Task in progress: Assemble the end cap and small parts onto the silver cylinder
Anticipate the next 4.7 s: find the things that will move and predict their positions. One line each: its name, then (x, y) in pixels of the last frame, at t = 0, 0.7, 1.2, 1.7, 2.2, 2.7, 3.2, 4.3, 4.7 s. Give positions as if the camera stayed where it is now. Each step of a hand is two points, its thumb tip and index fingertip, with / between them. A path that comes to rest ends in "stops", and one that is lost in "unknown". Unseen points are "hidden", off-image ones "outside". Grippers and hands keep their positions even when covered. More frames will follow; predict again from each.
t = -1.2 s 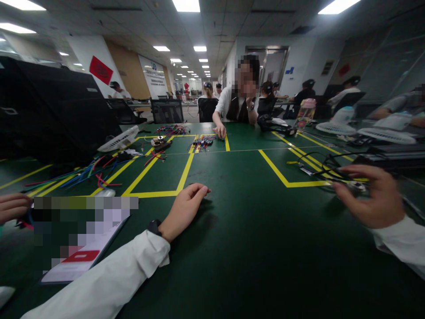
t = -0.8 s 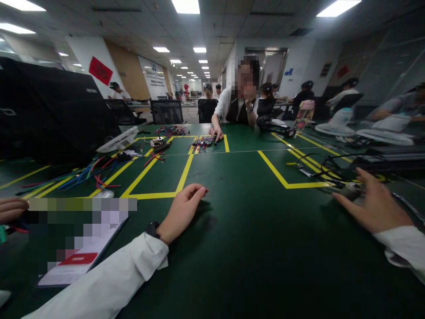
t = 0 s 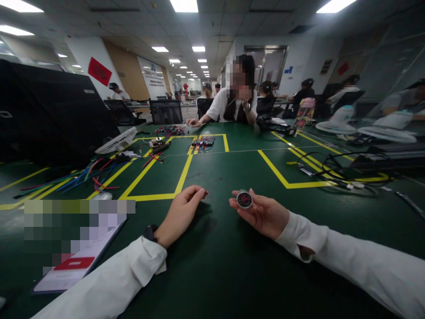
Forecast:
silver cylinder: (244, 200) (236, 207) (232, 210) (230, 208) (230, 209) (241, 205) (249, 201) (357, 197) (357, 197)
small dark metal part: hidden (234, 203) (232, 204) (231, 205) (229, 208) (228, 212) (226, 216) stops
left hand: (206, 190)/(209, 195) (218, 202)/(221, 197) (227, 206)/(234, 200) (231, 219)/(230, 203) (231, 208)/(233, 199) (224, 216)/(230, 211) (219, 205)/(228, 200) (205, 191)/(209, 188) (200, 189)/(201, 185)
right hand: (247, 190)/(234, 193) (236, 222)/(233, 190) (227, 224)/(234, 197) (236, 217)/(230, 200) (231, 220)/(232, 195) (242, 213)/(241, 195) (254, 205)/(246, 188) (271, 214)/(265, 204) (228, 218)/(225, 211)

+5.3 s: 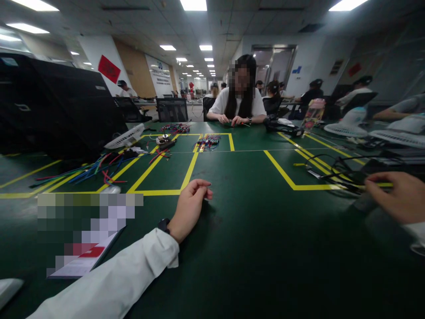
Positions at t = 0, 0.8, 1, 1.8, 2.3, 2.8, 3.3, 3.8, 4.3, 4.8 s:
silver cylinder: (366, 202) (366, 202) (366, 202) (366, 202) (367, 198) (258, 196) (240, 203) (238, 206) stops
small dark metal part: (365, 183) hidden hidden hidden hidden hidden hidden (239, 200) (239, 200) (245, 181)
left hand: (207, 187)/(209, 185) (208, 188)/(210, 185) (209, 188)/(211, 185) (209, 188)/(211, 186) (209, 189)/(211, 186) (209, 189)/(211, 187) (219, 192)/(222, 185) (231, 205)/(238, 195) (236, 214)/(239, 197) (238, 215)/(238, 203)
right hand: (362, 184)/(366, 182) (376, 194)/(381, 192) (375, 194)/(379, 192) unknown

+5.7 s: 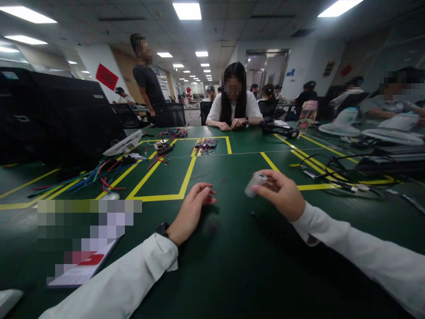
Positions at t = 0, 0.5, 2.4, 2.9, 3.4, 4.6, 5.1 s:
silver cylinder: (256, 184) (370, 198) (366, 203) (364, 202) (368, 202) (244, 210) (228, 213)
left hand: (208, 189)/(213, 187) (203, 185)/(210, 189) (185, 191)/(190, 196) (185, 191)/(190, 195) (186, 191)/(190, 196) (190, 194)/(194, 197) (190, 194)/(195, 198)
right hand: (256, 190)/(256, 176) (362, 202)/(373, 194) (378, 193)/(378, 190) (384, 197)/(376, 192) unknown

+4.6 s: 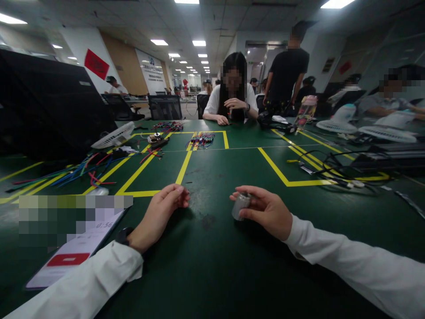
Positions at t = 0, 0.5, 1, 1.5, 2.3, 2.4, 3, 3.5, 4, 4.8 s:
silver cylinder: (241, 206) (224, 209) (224, 209) (224, 209) (228, 196) (257, 175) (362, 193) stops
small dark metal part: hidden (237, 208) (223, 201) (242, 203) (245, 209) (246, 210) (246, 210) (246, 210) (263, 182) hidden
right hand: (243, 217)/(236, 191) (245, 235)/(235, 198) (226, 208)/(224, 196) (244, 204)/(241, 200) (227, 206)/(225, 189) (256, 181)/(254, 166) (357, 194)/(367, 190) (281, 211)/(276, 203) (267, 187)/(264, 184) (365, 188)/(369, 183)

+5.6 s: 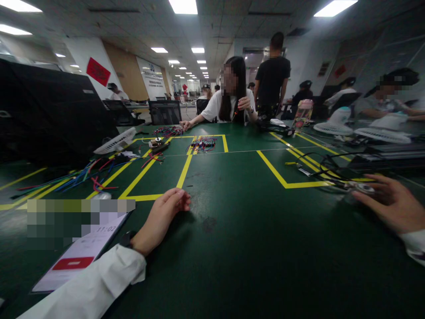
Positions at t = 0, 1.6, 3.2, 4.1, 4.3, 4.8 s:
silver cylinder: (357, 194) (356, 196) hidden (247, 191) (236, 200) (230, 202)
left hand: (184, 192)/(189, 197) (184, 192)/(190, 197) (185, 192)/(190, 197) (183, 192)/(188, 197) (183, 192)/(188, 197) (206, 204)/(206, 199)
right hand: (355, 195)/(362, 177) (366, 187)/(366, 186) unknown

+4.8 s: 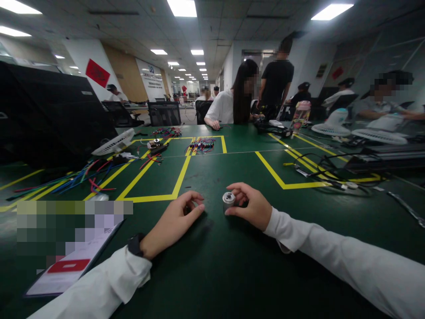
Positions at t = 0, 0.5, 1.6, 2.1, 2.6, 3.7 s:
silver cylinder: (228, 203) (225, 206) (225, 205) (270, 183) (352, 196) (351, 195)
small dark metal part: (229, 196) hidden hidden (238, 204) (238, 204) (351, 171)
left hand: (204, 205)/(204, 200) (227, 220)/(221, 203) (193, 187)/(194, 183) (191, 187)/(193, 184) stops
right hand: (228, 214)/(227, 188) (226, 195)/(225, 193) (225, 218)/(223, 193) (273, 186)/(269, 171) (350, 200)/(352, 185) (352, 178)/(351, 166)

